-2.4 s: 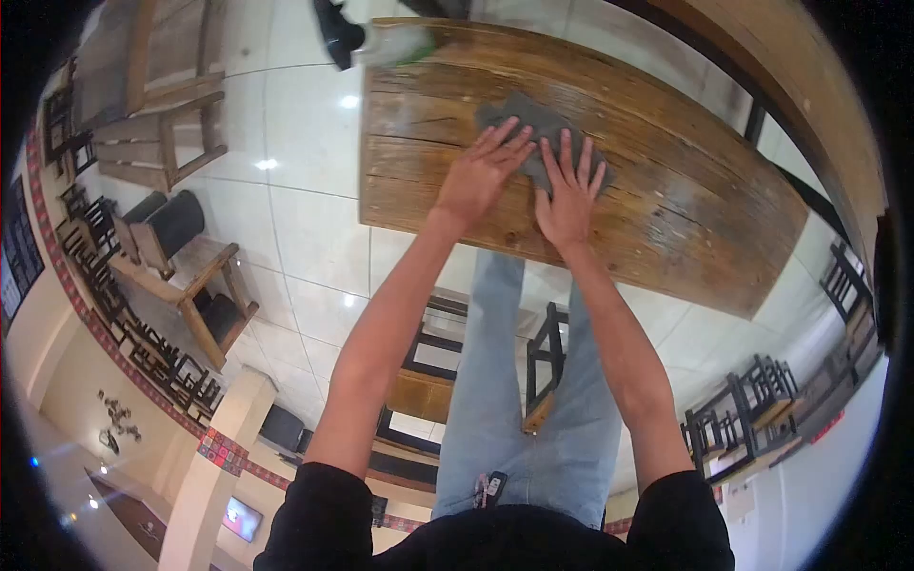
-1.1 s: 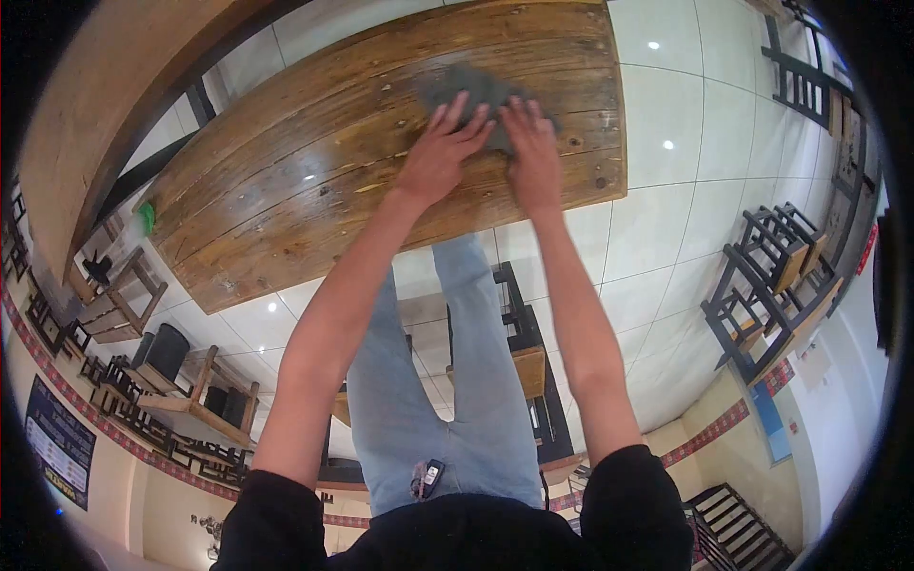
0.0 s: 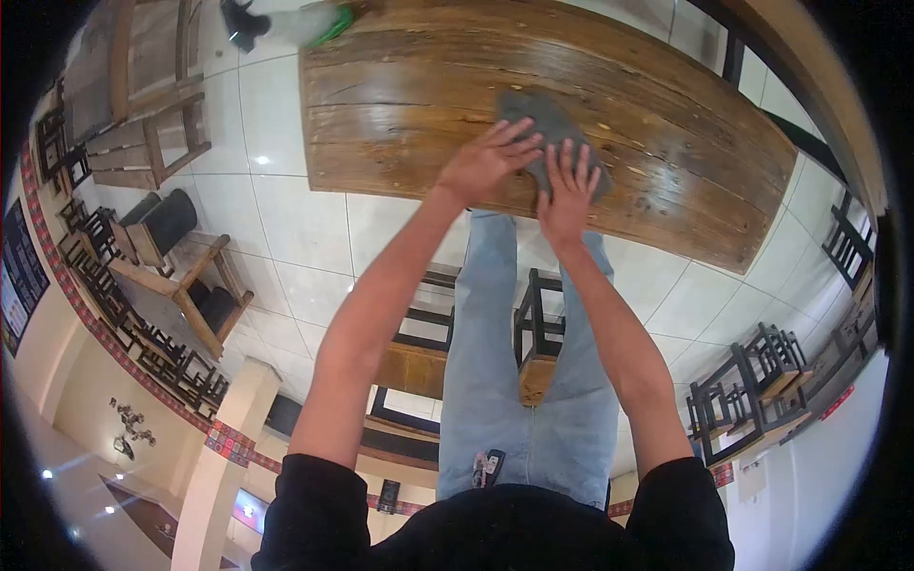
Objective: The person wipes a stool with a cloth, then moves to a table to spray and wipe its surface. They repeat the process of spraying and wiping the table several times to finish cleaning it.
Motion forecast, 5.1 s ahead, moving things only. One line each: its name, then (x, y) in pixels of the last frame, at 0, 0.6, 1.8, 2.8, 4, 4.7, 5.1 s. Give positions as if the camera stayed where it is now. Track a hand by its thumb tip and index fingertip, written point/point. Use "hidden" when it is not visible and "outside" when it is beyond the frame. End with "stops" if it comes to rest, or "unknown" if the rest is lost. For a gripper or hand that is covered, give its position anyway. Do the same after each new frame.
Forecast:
dark gray cleaning cloth: (550, 134) (327, 132) (734, 217) (582, 162) (561, 180) (759, 235) (758, 226)
left hand: (515, 168)/(545, 152) (311, 185)/(322, 147) (709, 243)/(732, 229) (546, 189)/(573, 181) (527, 220)/(557, 201) (744, 236)/(754, 237) (644, 181)/(640, 136)
right hand: (546, 188)/(552, 144) (329, 151)/(310, 137) (735, 250)/(739, 225) (565, 208)/(584, 171) (568, 216)/(562, 185) (734, 258)/(754, 238) (744, 232)/(760, 223)

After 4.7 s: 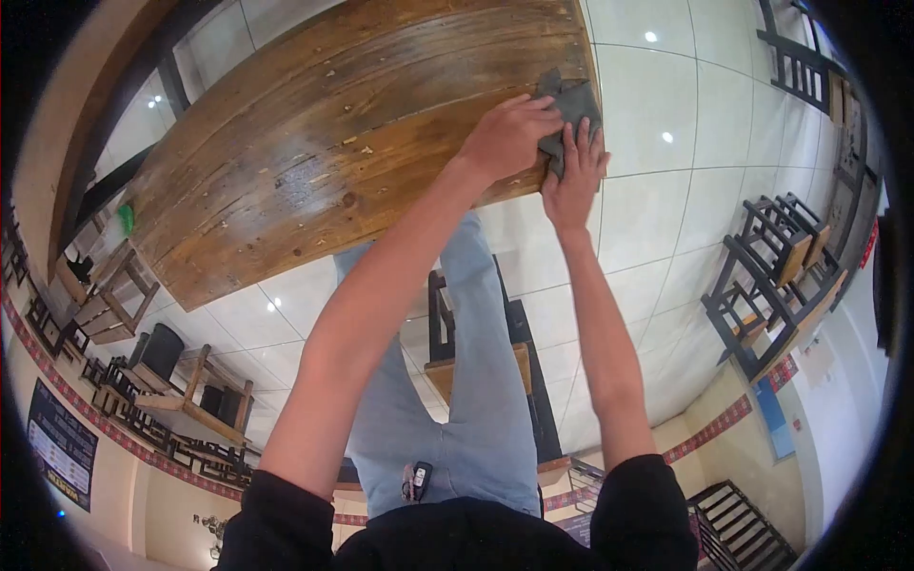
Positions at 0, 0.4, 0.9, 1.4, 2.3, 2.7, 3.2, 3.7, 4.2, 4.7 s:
dark gray cleaning cloth: (571, 114) (561, 104) (358, 57) (569, 54) (476, 30) (183, 152) (145, 238) (200, 166) (156, 269) (199, 235)
left hand: (533, 134)/(557, 122) (316, 189)/(269, 163) (302, 205)/(248, 182) unknown
right hand: (559, 167)/(568, 123) (546, 125)/(561, 97) (367, 108)/(338, 64) (551, 90)/(584, 57) (461, 41)/(478, 3) (188, 175)/(166, 150) (161, 253)/(139, 248) (213, 190)/(192, 166) (178, 289)/(154, 282) (226, 233)/(195, 226)

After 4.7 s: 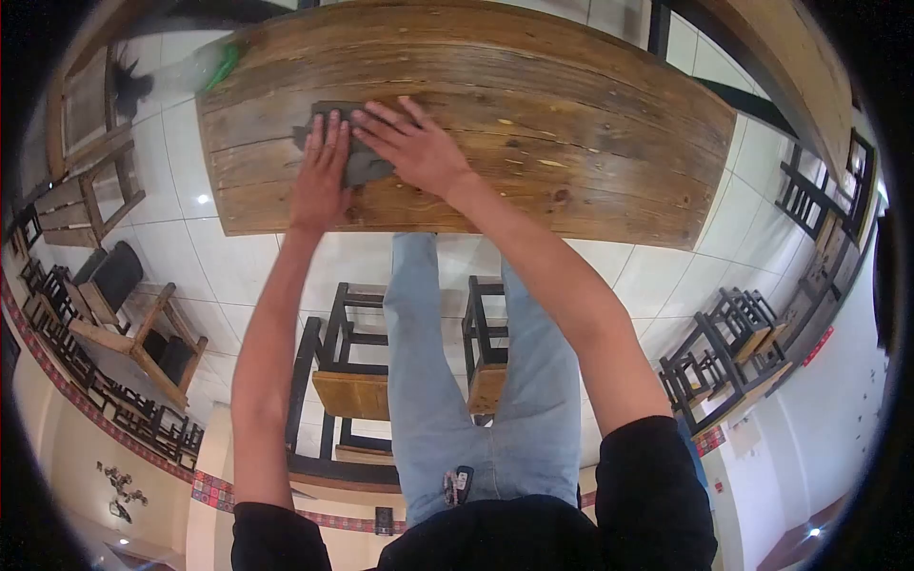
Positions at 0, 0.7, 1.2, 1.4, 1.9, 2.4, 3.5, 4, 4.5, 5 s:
dark gray cleaning cloth: (347, 140) (684, 196) (511, 163) (358, 169) (256, 220) (469, 203) (704, 202) (660, 110) (341, 33) (217, 76)
clear green spray bottle with black trigger: (177, 77) (177, 77) (177, 77) (177, 77) (177, 77) (177, 77) (177, 77) (177, 77) (179, 84) (218, 239)
left hand: (350, 182)/(349, 122) (676, 208)/(691, 193) (484, 175)/(523, 148) (333, 196)/(353, 149) (256, 258)/(238, 218) (451, 245)/(459, 193) (659, 183)/(680, 165) (272, 109)/(217, 116) (139, 74)/(130, 72) (192, 201)/(201, 212)
right hand: (392, 157)/(358, 126) (668, 227)/(694, 203) (504, 200)/(528, 156) (371, 203)/(367, 151) (260, 230)/(241, 211) (486, 232)/(475, 199) (692, 214)/(710, 187) (648, 102)/(678, 97) (307, 52)/(321, 4) (209, 109)/(190, 77)

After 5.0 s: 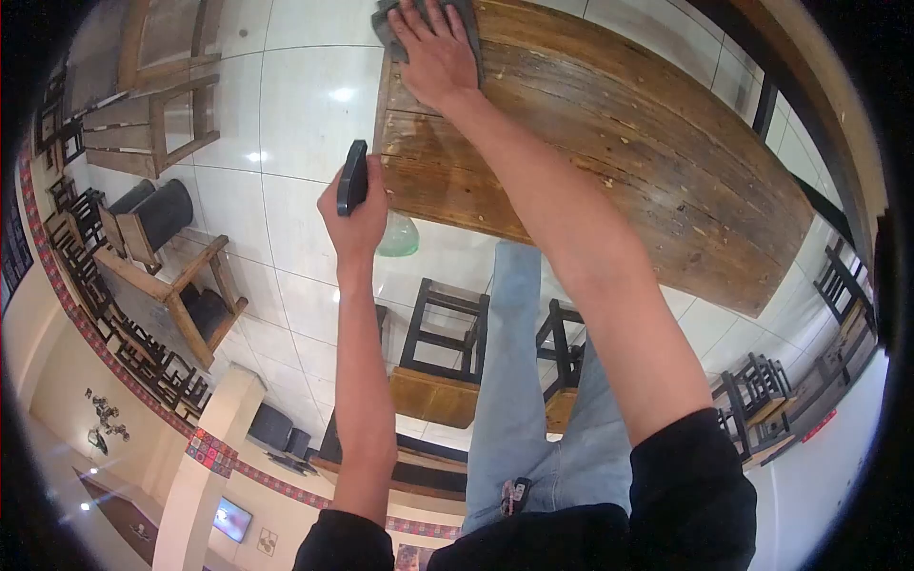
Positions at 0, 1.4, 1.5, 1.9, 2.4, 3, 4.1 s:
dark gray cleaning cloth: (426, 26) (772, 289) (773, 287) (733, 189) (405, 140) (590, 210) (755, 318)
clear green spray bottle with black trigger: (378, 211) (705, 298) (700, 299) (537, 270) (397, 304) (511, 303) (743, 351)
left hand: (376, 158)/(380, 175) (737, 296)/(731, 288) (730, 290)/(723, 280) (570, 240)/(562, 237) (393, 266)/(397, 273) (539, 262)/(534, 269) (775, 355)/(774, 342)
right hand: (401, 59)/(391, 11) (764, 295)/(780, 287) (764, 288)/(780, 282) (704, 205)/(731, 183) (402, 168)/(378, 140) (581, 254)/(585, 214) (748, 325)/(762, 319)

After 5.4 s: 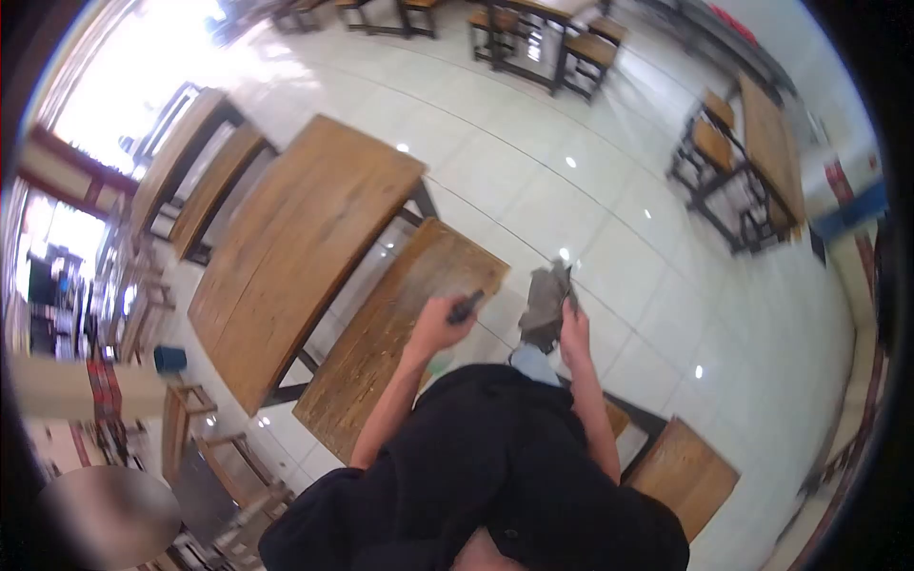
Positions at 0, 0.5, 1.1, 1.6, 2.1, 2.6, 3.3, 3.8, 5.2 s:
dark gray cleaning cloth: (546, 303) (696, 302) (747, 316) (751, 352) (798, 402) (790, 454) (771, 516) (752, 546) outside
clear green spray bottle with black trigger: (450, 333) (631, 246) (744, 213) (782, 286) (807, 349) (822, 421) (806, 486) (777, 548) outside
left hand: (473, 311)/(469, 306) (653, 235)/(647, 233) (754, 228)/(751, 227) (786, 305)/(784, 305) (807, 366)/(805, 366) (817, 434)/(817, 431) (800, 497)/(800, 494) (770, 555)/(769, 553) outside
right hand: (567, 298)/(559, 294) (718, 303)/(705, 294) (748, 316)/(744, 318) (751, 355)/(749, 358) (799, 403)/(796, 405) (792, 460)/(786, 460) (768, 524)/(765, 522) (750, 552)/(746, 551) outside

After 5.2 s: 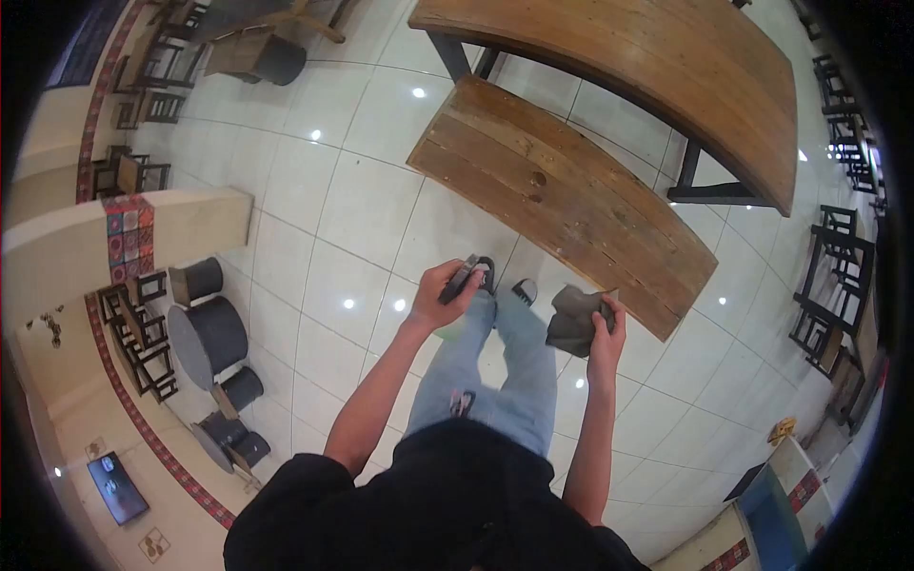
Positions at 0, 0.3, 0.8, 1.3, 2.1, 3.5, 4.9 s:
dark gray cleaning cloth: (577, 320) (561, 239) (551, 223) (572, 260) (595, 297) (618, 195) (615, 219)
clear green spray bottle with black trigger: (451, 301) (447, 227) (440, 218) (478, 234) (524, 268) (556, 241) (580, 331)
left hand: (477, 271)/(470, 279) (459, 208)/(456, 212) (453, 195)/(444, 208) (500, 218)/(492, 219) (548, 263)/(541, 260) (543, 258)/(548, 233) (562, 333)/(575, 319)
right hand: (595, 314)/(601, 298) (576, 239)/(580, 228) (570, 223)/(578, 211) (589, 260)/(596, 250) (609, 300)/(614, 293) (635, 183)/(646, 168) (603, 327)/(605, 325)

